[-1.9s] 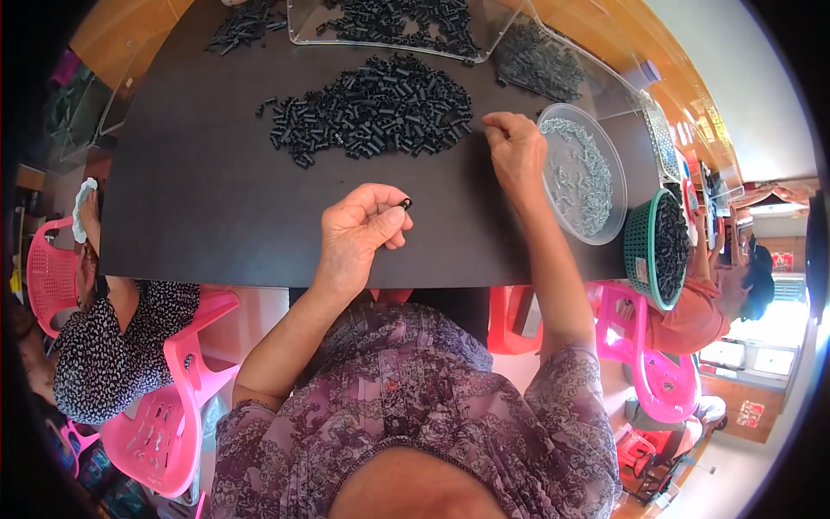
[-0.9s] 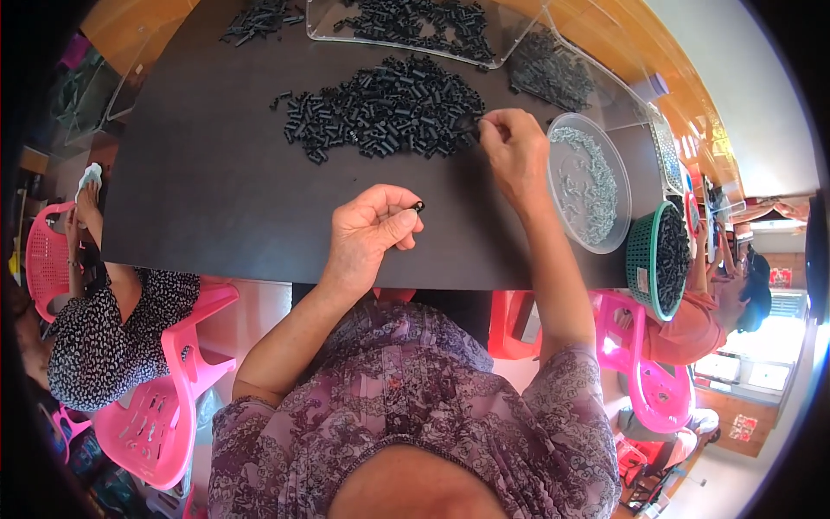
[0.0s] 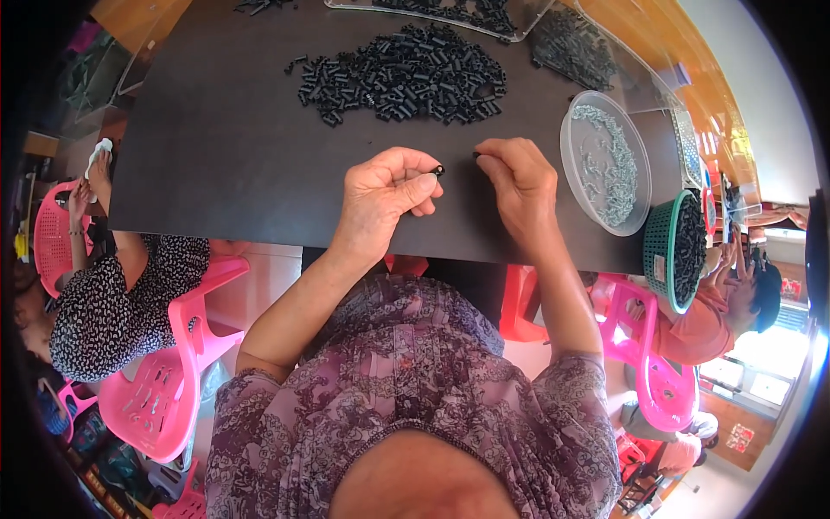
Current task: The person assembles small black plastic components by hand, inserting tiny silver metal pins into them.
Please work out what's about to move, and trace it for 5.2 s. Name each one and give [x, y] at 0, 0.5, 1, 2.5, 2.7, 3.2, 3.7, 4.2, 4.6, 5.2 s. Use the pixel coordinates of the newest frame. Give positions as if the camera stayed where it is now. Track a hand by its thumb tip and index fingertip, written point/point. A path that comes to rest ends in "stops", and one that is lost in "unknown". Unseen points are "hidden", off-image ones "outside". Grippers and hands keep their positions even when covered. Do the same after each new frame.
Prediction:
small black plastic plug: [437, 171] [435, 174] [438, 181] [436, 173] [436, 179] [436, 193] [434, 206] [433, 211] [442, 181] hidden
small black plastic sleeve: [476, 156] [460, 166] [447, 177] [440, 170] [441, 173] [443, 179] [439, 192] [437, 199] [445, 172] hidden
left hand: [432, 175]/[437, 168] [431, 179]/[435, 171] [435, 189]/[439, 177] [433, 179]/[436, 181] [434, 173]/[439, 177] [421, 173]/[440, 190] [424, 188]/[439, 201] [424, 190]/[435, 205] [427, 171]/[444, 185] [427, 167]/[438, 161]
right hand: [489, 161]/[488, 150] [471, 173]/[471, 153] [459, 182]/[461, 168] [448, 195]/[456, 164] [435, 201]/[443, 157] [435, 200]/[449, 163] [434, 212]/[444, 177] [431, 212]/[442, 186] [442, 188]/[453, 155] [611, 23]/[622, 20]

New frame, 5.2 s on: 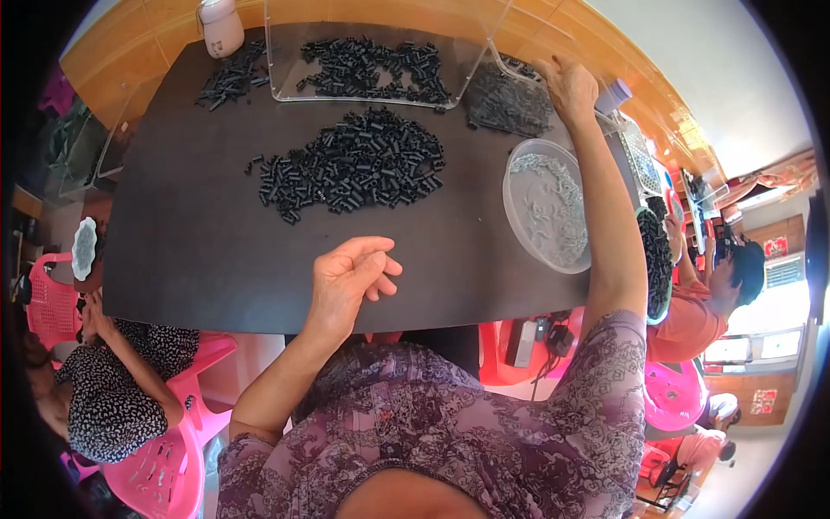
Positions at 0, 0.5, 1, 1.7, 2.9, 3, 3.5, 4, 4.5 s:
small black plastic plug: hidden hidden [464, 135] [394, 248] [387, 265] [385, 264] [388, 262] stops
right hand: [540, 67]/[551, 60] [484, 125]/[475, 113] [469, 139]/[467, 133] [405, 254]/[400, 233] [442, 250]/[439, 240] [463, 236]/[461, 227] [528, 194]/[524, 192] [436, 229]/[424, 220] [401, 248]/[398, 234]

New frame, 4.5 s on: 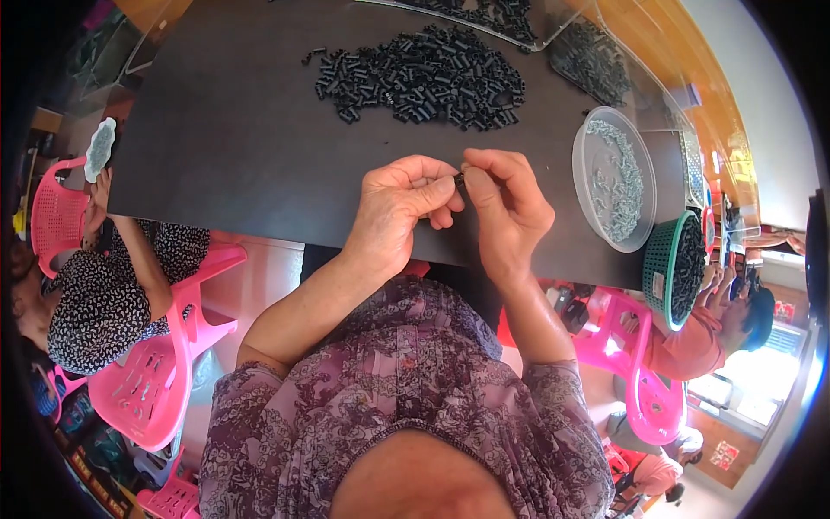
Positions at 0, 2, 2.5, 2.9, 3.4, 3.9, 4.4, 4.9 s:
small black plastic plug: [458, 179] hidden [442, 172] [446, 171] [451, 171] [458, 185] [458, 181] [457, 194]
small black plastic sleeve: hidden hidden [524, 112] [485, 154] [464, 163] [467, 175] [461, 177] [462, 187]
right hand: [475, 173]/[476, 156] [527, 109]/[523, 102] [534, 114]/[530, 106] [496, 154]/[495, 141] [473, 171]/[474, 153] [473, 180]/[474, 165] [466, 187]/[464, 170] [452, 200]/[466, 164]

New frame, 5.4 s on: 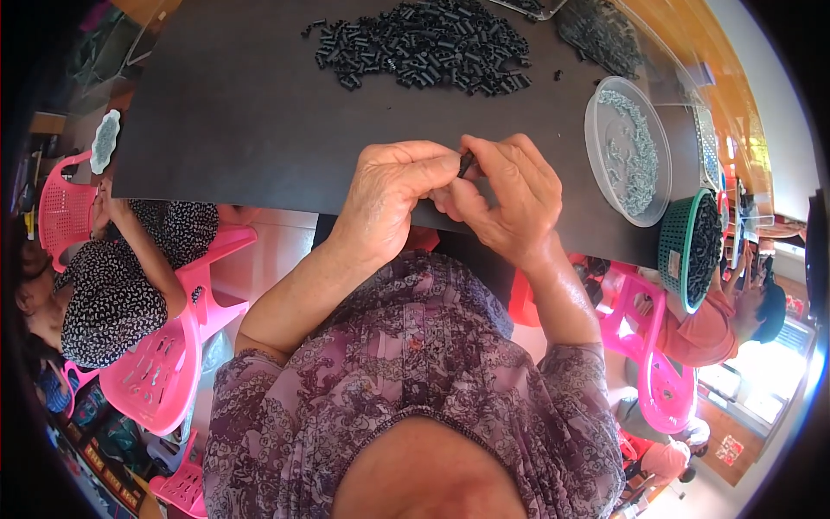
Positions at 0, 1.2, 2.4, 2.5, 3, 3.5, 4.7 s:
small black plastic plug: [462, 170] [670, 16] hidden hidden hidden hidden hidden
small black plastic sleeve: [468, 158] [674, 14] hidden hidden hidden hidden hidden
small black plastic plug: [580, 56] [580, 56] [554, 54] [552, 54] [497, 119] [494, 134] [479, 152]
left hand: [451, 160]/[467, 169] [433, 148]/[445, 136] [437, 152]/[446, 142] [437, 148]/[444, 138] [476, 120]/[478, 113] [473, 135]/[477, 128] [455, 160]/[455, 151]
right hand: [466, 172]/[471, 138] [672, 18]/[672, 10] [565, 57]/[562, 53] [557, 60]/[553, 54] [497, 130]/[495, 112] [500, 143]/[504, 126] [595, 119]/[593, 115]

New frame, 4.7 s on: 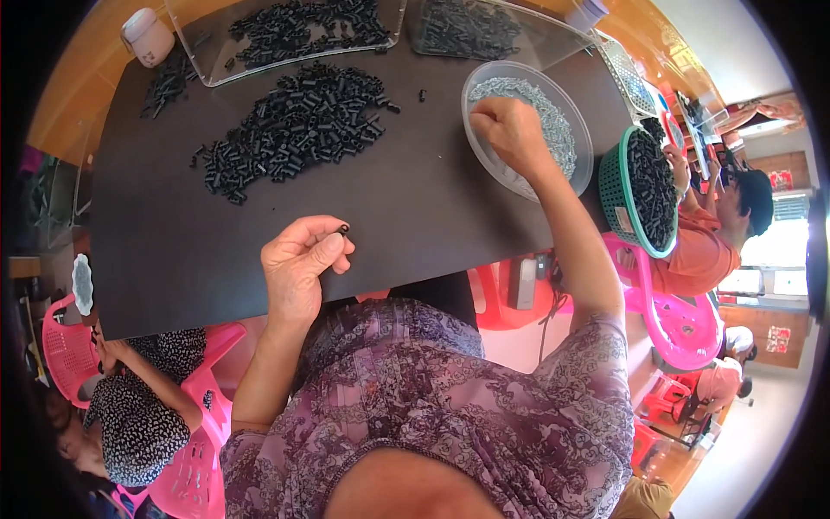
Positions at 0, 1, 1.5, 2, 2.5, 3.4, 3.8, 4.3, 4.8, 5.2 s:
small black plastic plug: [342, 230] [325, 238] [306, 249] [300, 234] [304, 229] [285, 247] [285, 253] [290, 260] stops
tiny silver metal pin: hidden [378, 208] [350, 219] hidden hidden hidden hidden hidden hidden hidden
small black plastic sleeve: [423, 95] [423, 95] [423, 95] [423, 95] [402, 123] [350, 201] [353, 209] [354, 213] [341, 210] [351, 212]
left hand: [340, 236]/[340, 224] [353, 227]/[355, 215] [348, 230]/[349, 217] [333, 222]/[335, 208] [338, 217]/[341, 206] [335, 221]/[343, 212] [339, 224]/[345, 218] [340, 225]/[350, 215] [333, 222]/[340, 220] [321, 218]/[344, 216]
right hand: [479, 119]/[477, 115] [396, 204]/[392, 194] [369, 220]/[359, 215] [361, 229]/[347, 208] [436, 86]/[435, 85] [354, 207]/[349, 191] [358, 210]/[349, 200] [363, 217]/[351, 205] [353, 234]/[334, 195] [351, 234]/[341, 202]

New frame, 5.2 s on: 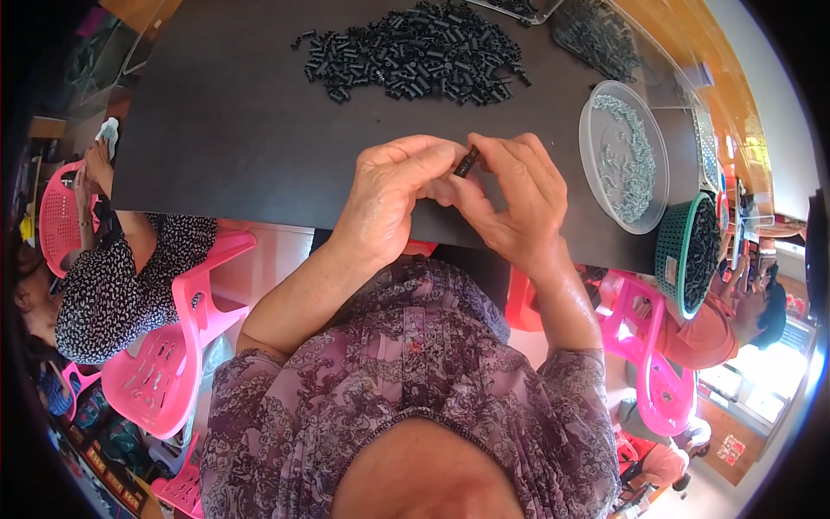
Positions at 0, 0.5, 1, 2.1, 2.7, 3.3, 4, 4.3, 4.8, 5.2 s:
small black plastic plug: [525, 80] [525, 80] [525, 80] hidden hidden [475, 143] [452, 140] [447, 147] [440, 149] [436, 149]
tiny silver metal pin: hidden hidden hidden hidden hidden [559, 129] [463, 133] hidden hidden hidden
left hand: [445, 147]/[464, 156] [448, 169]/[464, 181] [440, 163]/[458, 168] [524, 87]/[520, 86] [521, 122]/[519, 113] [468, 127]/[474, 125] [455, 150]/[459, 117] [451, 155]/[452, 122] [443, 160]/[443, 136] [437, 159]/[439, 139]
right hand: [463, 177]/[479, 140] [465, 179]/[473, 148] [461, 172]/[468, 142] [629, 82]/[631, 71] [593, 147]/[594, 148] [568, 137]/[570, 128] [483, 141]/[481, 127] [474, 148]/[463, 130] [462, 156]/[454, 133] [462, 160]/[459, 138]

